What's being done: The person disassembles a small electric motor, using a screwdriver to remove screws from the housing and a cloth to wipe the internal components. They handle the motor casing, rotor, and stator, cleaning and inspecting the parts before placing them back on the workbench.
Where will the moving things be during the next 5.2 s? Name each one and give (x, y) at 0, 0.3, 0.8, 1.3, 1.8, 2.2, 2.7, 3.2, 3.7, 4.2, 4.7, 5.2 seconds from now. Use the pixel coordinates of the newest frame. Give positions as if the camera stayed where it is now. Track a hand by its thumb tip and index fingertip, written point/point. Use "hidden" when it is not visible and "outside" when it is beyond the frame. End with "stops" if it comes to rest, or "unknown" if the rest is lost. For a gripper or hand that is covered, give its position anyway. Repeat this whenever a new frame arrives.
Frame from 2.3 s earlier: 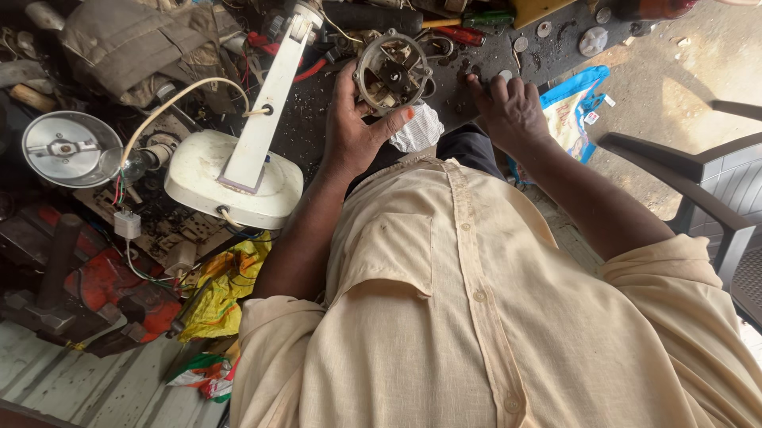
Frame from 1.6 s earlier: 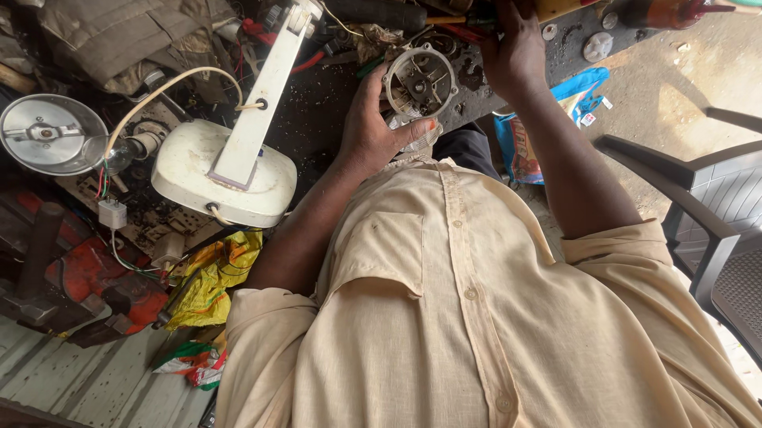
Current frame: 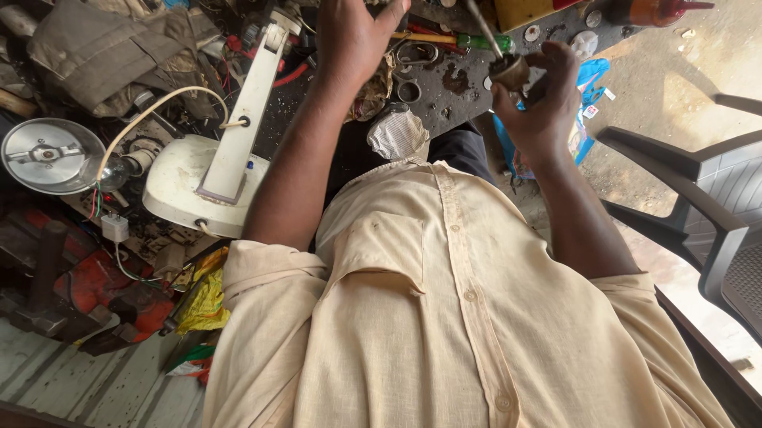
motor rotor with shaft: (506, 65) (488, 52) (350, 59) (358, 80) (368, 84) (383, 91) (387, 93) (395, 100) (405, 98) (409, 97) (409, 100) (403, 96)
left hand: (407, 3)/outside (429, 61)/(394, 13) (361, 65)/(359, 36) (370, 85)/(365, 61) (383, 90)/(367, 62) (395, 98)/(374, 67) (401, 105)/(383, 69) (410, 113)/(392, 69) (413, 122)/(404, 70) (412, 123)/(413, 75) (412, 123)/(418, 82) (408, 118)/(405, 75)
right hand: (491, 84)/(545, 39) (469, 63)/(530, 19) (449, 80)/(461, 46) (427, 41)/(439, 22) (469, 61)/(454, 33) (450, 96)/(422, 58) (457, 76)/(431, 50) (430, 75)/(425, 24) (437, 87)/(425, 46) (419, 129)/(426, 82) (411, 128)/(419, 80) (428, 116)/(448, 38)

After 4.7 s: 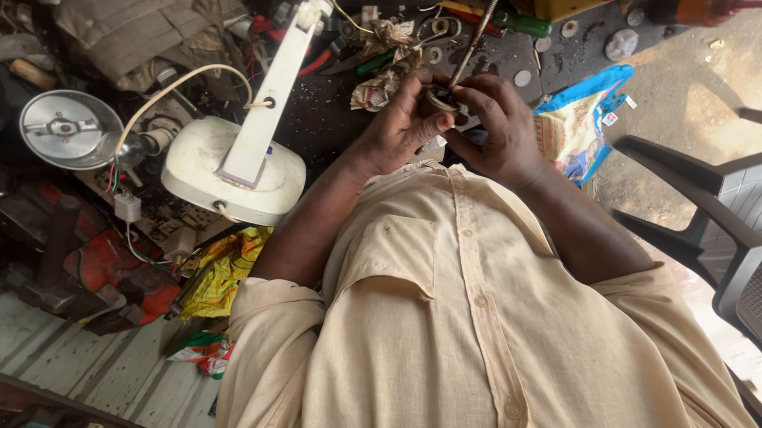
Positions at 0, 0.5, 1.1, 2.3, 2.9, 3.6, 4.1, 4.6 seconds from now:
motor rotor with shaft: (443, 96) (437, 91) (435, 89) (408, 83) (423, 94) (426, 54) (453, 49) (501, 75)
white table fan stand with motor bracket: (244, 155) (244, 155) (244, 155) (244, 155) (244, 155) (244, 155) (244, 155) (235, 171)
left hand: (445, 120)/(452, 77) (441, 115)/(439, 69) (447, 113)/(434, 49) (427, 102)/(406, 50) (443, 112)/(422, 56) (447, 70)/(421, 26) (461, 82)/(430, 14) (312, 25)/outside
right hand: (441, 125)/(458, 76) (459, 113)/(491, 34) (454, 128)/(451, 81) (485, 84)/(460, 41) (476, 82)/(468, 29) (433, 116)/(465, 45) (442, 81)/(470, 20) (497, 94)/(524, 35)

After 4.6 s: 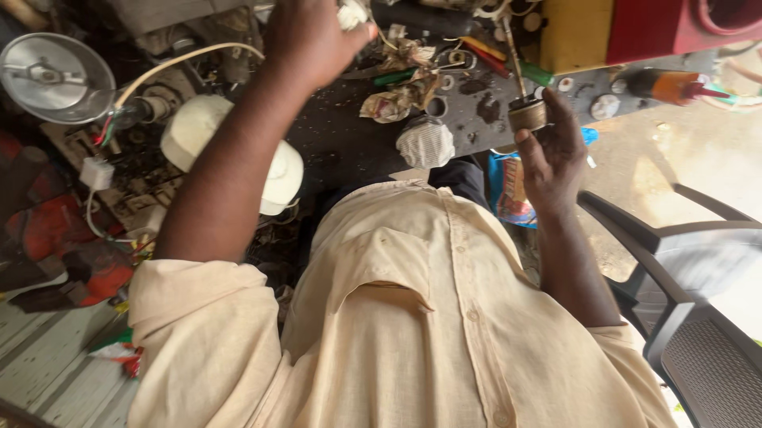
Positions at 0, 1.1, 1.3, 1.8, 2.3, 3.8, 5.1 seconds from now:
motor rotor with shaft: (526, 111) (507, 134) (484, 146) (310, 244) (279, 247) (248, 237) (197, 203)
white table fan stand with motor bracket: (256, 149) (259, 178) (280, 174) (254, 165) (261, 163) (194, 184) (186, 169)
left hand: (371, 34)/outside (248, 123)/(252, 103) (268, 152)/(251, 131) (297, 162)/(266, 151) (305, 173)/(286, 162) (188, 222)/(145, 206) (201, 230)/(140, 205)
right hand: (521, 125)/(550, 84) (508, 157)/(533, 128) (488, 174)/(513, 131) (323, 274)/(318, 222) (298, 268)/(287, 234) (268, 253)/(247, 240) (207, 228)/(198, 188)

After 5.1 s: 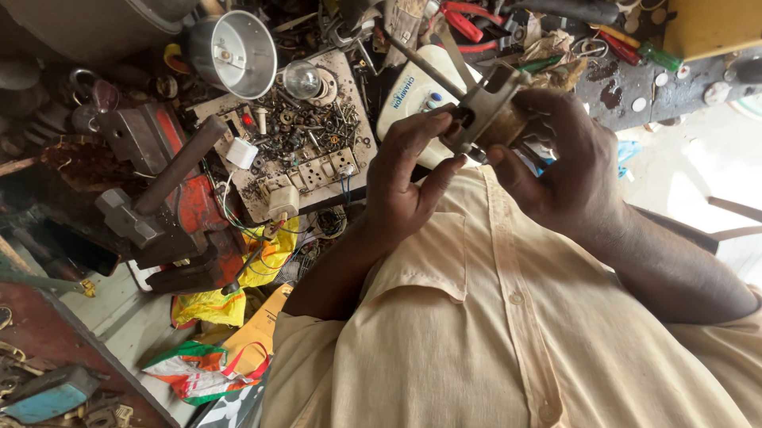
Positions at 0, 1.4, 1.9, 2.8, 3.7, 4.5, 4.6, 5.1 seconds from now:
motor rotor with shaft: (505, 122) (569, 109) (534, 125) (551, 140) (564, 133) (547, 129) stops
white table fan stand with motor bracket: (426, 105) (512, 82) (477, 91) (451, 90) (472, 106) (466, 106) stops
left hand: (462, 160)/(444, 116) (497, 148)/(478, 79) (493, 156)/(471, 91) (488, 141)/(465, 95) (505, 142)/(489, 101) (504, 158)/(487, 113) stops
right hand: (495, 153)/(524, 105) (546, 140)/(607, 95) (524, 134)/(563, 114) (540, 160)/(593, 134) (550, 157)/(606, 115) (522, 153)/(574, 113) (525, 148)/(575, 108) (532, 148)/(579, 111)

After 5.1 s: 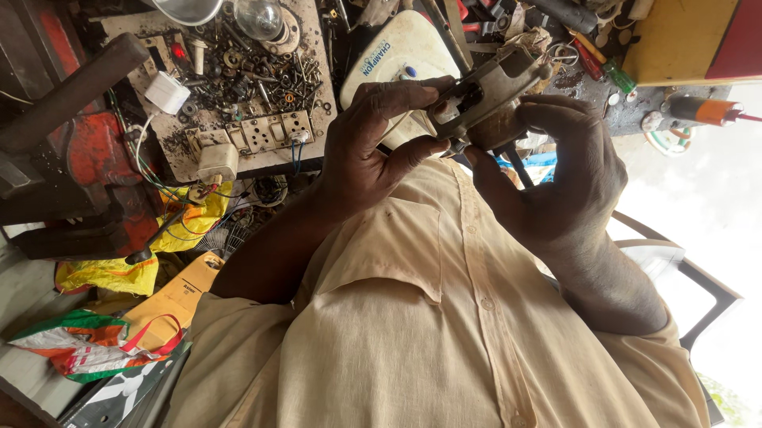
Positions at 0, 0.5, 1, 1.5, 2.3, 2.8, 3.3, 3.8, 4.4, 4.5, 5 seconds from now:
motor rotor with shaft: (497, 126) (495, 126) (494, 125) (493, 125) (530, 123) (579, 149) hidden hidden hidden hidden (642, 172)
white table fan stand with motor bracket: (402, 78) (402, 78) (403, 80) (404, 77) (400, 71) (397, 64) (410, 62) (427, 61) stops
left hand: (442, 150)/(430, 95) (443, 150)/(429, 95) (444, 148)/(431, 96) (445, 146)/(428, 97) (461, 142)/(443, 98) (474, 133)/(448, 89) (472, 116)/(436, 61) (286, 121)/(280, 112) (317, 113)/(316, 121) (317, 113)/(317, 123) (304, 107)/(290, 111)
right hand: (472, 145)/(528, 110) (471, 142)/(524, 113) (472, 142)/(522, 110) (468, 138)/(519, 111) (520, 161)/(551, 131) (576, 192)/(591, 174) (597, 197)/(615, 180) (614, 197)/(634, 179) (613, 188)/(636, 167) (616, 189)/(637, 168) (659, 194)/(680, 156)

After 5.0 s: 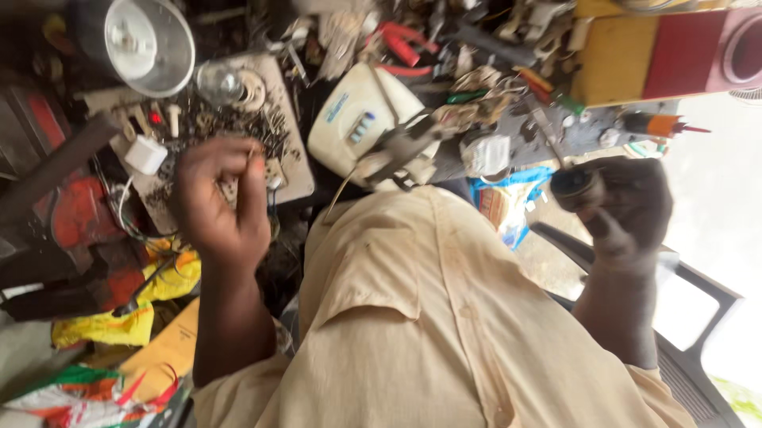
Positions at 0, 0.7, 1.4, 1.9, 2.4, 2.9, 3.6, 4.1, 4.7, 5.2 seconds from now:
motor rotor with shaft: (575, 185) (746, 202) (707, 211) (706, 213) (699, 203) (694, 202) (684, 201) (673, 184) (662, 186) (596, 157)
white table fan stand with motor bracket: (375, 128) (375, 128) (375, 128) (375, 128) (375, 128) (375, 128) (375, 128) (375, 128) (375, 128) (418, 107)
small metal washer: (252, 152) (684, 156) (630, 164) (662, 197) hidden hidden hidden hidden hidden hidden
left hand: (260, 162)/(247, 167) (664, 179)/(677, 160) (614, 178)/(633, 157) (650, 220)/(677, 184) (661, 208)/(734, 180) (692, 192)/(757, 172) (690, 192)/(748, 176) (694, 181)/outside (426, 166)/(395, 126) (456, 165)/(430, 131)
right hand: (590, 203)/(606, 167) (734, 242)/outside (700, 247)/(749, 202) (701, 249)/(745, 202) (704, 237)/(733, 185) (700, 233)/(727, 178) (674, 229)/(716, 184) (672, 221)/(717, 172) (669, 224)/(715, 163) (589, 194)/(638, 136)

